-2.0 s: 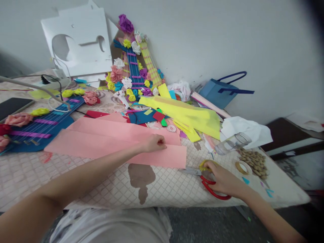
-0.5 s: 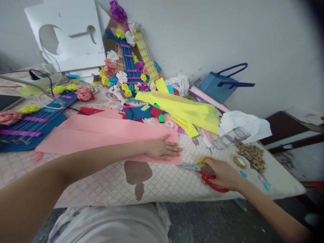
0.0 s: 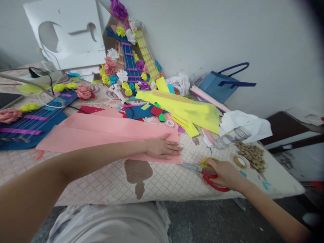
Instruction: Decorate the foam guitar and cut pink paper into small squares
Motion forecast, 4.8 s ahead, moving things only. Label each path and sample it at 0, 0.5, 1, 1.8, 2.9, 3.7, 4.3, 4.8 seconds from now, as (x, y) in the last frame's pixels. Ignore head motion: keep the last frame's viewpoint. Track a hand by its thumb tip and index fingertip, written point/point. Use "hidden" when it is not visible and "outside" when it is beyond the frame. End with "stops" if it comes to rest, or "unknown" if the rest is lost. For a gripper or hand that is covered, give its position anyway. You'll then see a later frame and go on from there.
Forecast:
scissors with red and yellow handles: (202, 169) (199, 168) (200, 169) (198, 167) (195, 168) (192, 168) (187, 168) (187, 168)
right hand: (207, 175)/(206, 168) (204, 174)/(203, 166) (205, 174)/(203, 167) (203, 173)/(201, 165) (200, 173)/(199, 166) (197, 174)/(196, 166) (193, 173)/(191, 166) (192, 174)/(190, 166)

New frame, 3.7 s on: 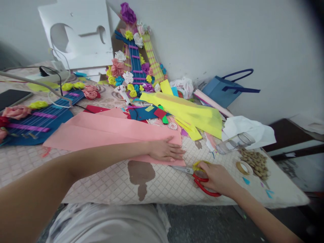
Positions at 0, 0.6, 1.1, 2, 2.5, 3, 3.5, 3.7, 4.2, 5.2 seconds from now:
scissors with red and yellow handles: (194, 172) (190, 171) (189, 172) (183, 171) (183, 171) (181, 171) (177, 170) (177, 170) (177, 170) (174, 171)
left hand: (173, 161)/(185, 160) (174, 162)/(186, 160) (173, 162)/(185, 160) (173, 162)/(185, 160) (173, 162)/(184, 161) (173, 162)/(184, 161) (174, 163)/(185, 161) (174, 162)/(185, 159) (155, 155)/(168, 154) (150, 156)/(163, 155)
right hand: (199, 178)/(199, 170) (195, 177)/(193, 170) (194, 178)/(193, 170) (188, 178)/(186, 169) (187, 178)/(186, 169) (185, 178)/(185, 169) (183, 178)/(181, 168) (183, 178)/(182, 168) (182, 176)/(180, 168) (179, 178)/(178, 169)

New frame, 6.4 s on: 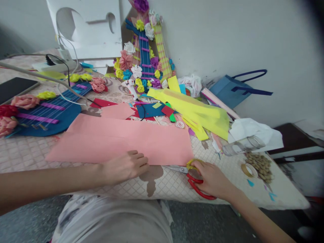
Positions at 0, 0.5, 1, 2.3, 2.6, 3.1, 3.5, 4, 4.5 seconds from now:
scissors with red and yellow handles: (188, 171) (187, 172) (187, 173) (183, 171) (182, 171) (180, 170) (180, 171) (175, 170) (175, 169)
left hand: (143, 166)/(144, 169) (158, 163)/(173, 161) (157, 165)/(173, 161) (156, 158)/(170, 156) stops
right hand: (192, 178)/(190, 169) (190, 180)/(189, 169) (192, 180)/(192, 171) (189, 177)/(186, 168) (188, 177)/(185, 168) (186, 177)/(183, 167) (186, 178)/(184, 169) (181, 177)/(179, 167) (181, 177)/(179, 167)

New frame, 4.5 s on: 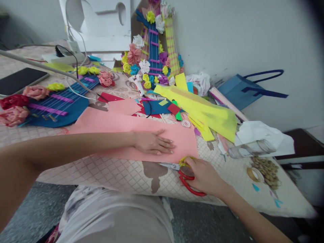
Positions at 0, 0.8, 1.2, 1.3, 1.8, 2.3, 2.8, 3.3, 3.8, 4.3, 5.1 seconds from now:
scissors with red and yellow handles: (180, 168) (175, 168) (172, 169) (172, 169) (167, 167) (166, 167) (164, 168) (159, 167) (167, 167) (175, 167) (167, 166)
large pink paper sheet: (133, 134) (133, 134) (133, 135) (133, 135) (133, 134) (133, 134) (133, 134) (133, 135) (136, 135) (143, 136) (141, 137)
left hand: (161, 156)/(176, 155) (161, 156)/(175, 156) (162, 155)/(175, 155) (162, 156)/(175, 156) (162, 156)/(175, 156) (162, 155)/(175, 155) (162, 156)/(175, 156) (161, 156)/(174, 155) (164, 156)/(176, 155) (171, 153)/(182, 151) (142, 151)/(157, 148)
right hand: (185, 176)/(184, 166) (181, 176)/(179, 166) (179, 176)/(178, 167) (180, 177)/(178, 167) (174, 175)/(173, 166) (170, 175)/(171, 165) (169, 176)/(169, 166) (162, 175)/(163, 164) (172, 174)/(171, 165) (184, 174)/(180, 166) (175, 174)/(172, 165)

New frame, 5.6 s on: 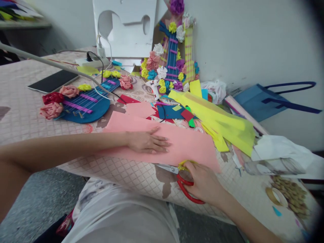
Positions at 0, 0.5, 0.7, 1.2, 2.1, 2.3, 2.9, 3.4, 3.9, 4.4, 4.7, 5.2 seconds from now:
scissors with red and yellow handles: (179, 171) (176, 171) (176, 171) (173, 170) (168, 168) (168, 169) (164, 167) (163, 167) (160, 167) (155, 166) (157, 167) (165, 167)
large pink paper sheet: (154, 140) (154, 140) (154, 140) (154, 139) (154, 139) (155, 139) (154, 139) (154, 139) (153, 139) (153, 139) (154, 139) (166, 140)
left hand: (156, 154)/(171, 153) (156, 154)/(171, 153) (156, 154)/(171, 153) (156, 154)/(171, 153) (148, 152)/(163, 151) (148, 153)/(163, 151) (148, 153)/(163, 151) (148, 153)/(163, 151) (148, 153)/(163, 151) (148, 153)/(163, 152) (149, 153)/(163, 152) (159, 152)/(172, 151)
right hand: (183, 179)/(182, 171) (182, 179)/(182, 171) (180, 179)/(180, 171) (178, 177)/(178, 169) (174, 176)/(172, 166) (175, 176)/(173, 168) (170, 176)/(169, 167) (169, 175)/(169, 167) (166, 174)/(166, 167) (162, 174)/(162, 165) (164, 174)/(163, 165) (170, 176)/(171, 167)

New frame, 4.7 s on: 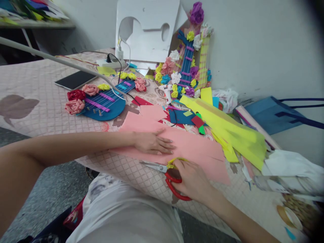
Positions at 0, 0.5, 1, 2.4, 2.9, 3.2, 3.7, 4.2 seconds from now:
scissors with red and yellow handles: (167, 170) (176, 171) (174, 170) (168, 168) (165, 167) (163, 165) (160, 165) (157, 163)
large pink paper sheet: (167, 142) (179, 145) (178, 145) (176, 144) stops
left hand: (161, 156)/(176, 156) (171, 156)/(184, 157) (153, 151)/(167, 150) stops
right hand: (174, 178)/(174, 169) (181, 181)/(181, 172) (180, 178)/(180, 171) (175, 176)/(174, 168) (173, 175)/(172, 167) (170, 173)/(169, 166) (167, 172)/(168, 166) (162, 171)/(164, 162)

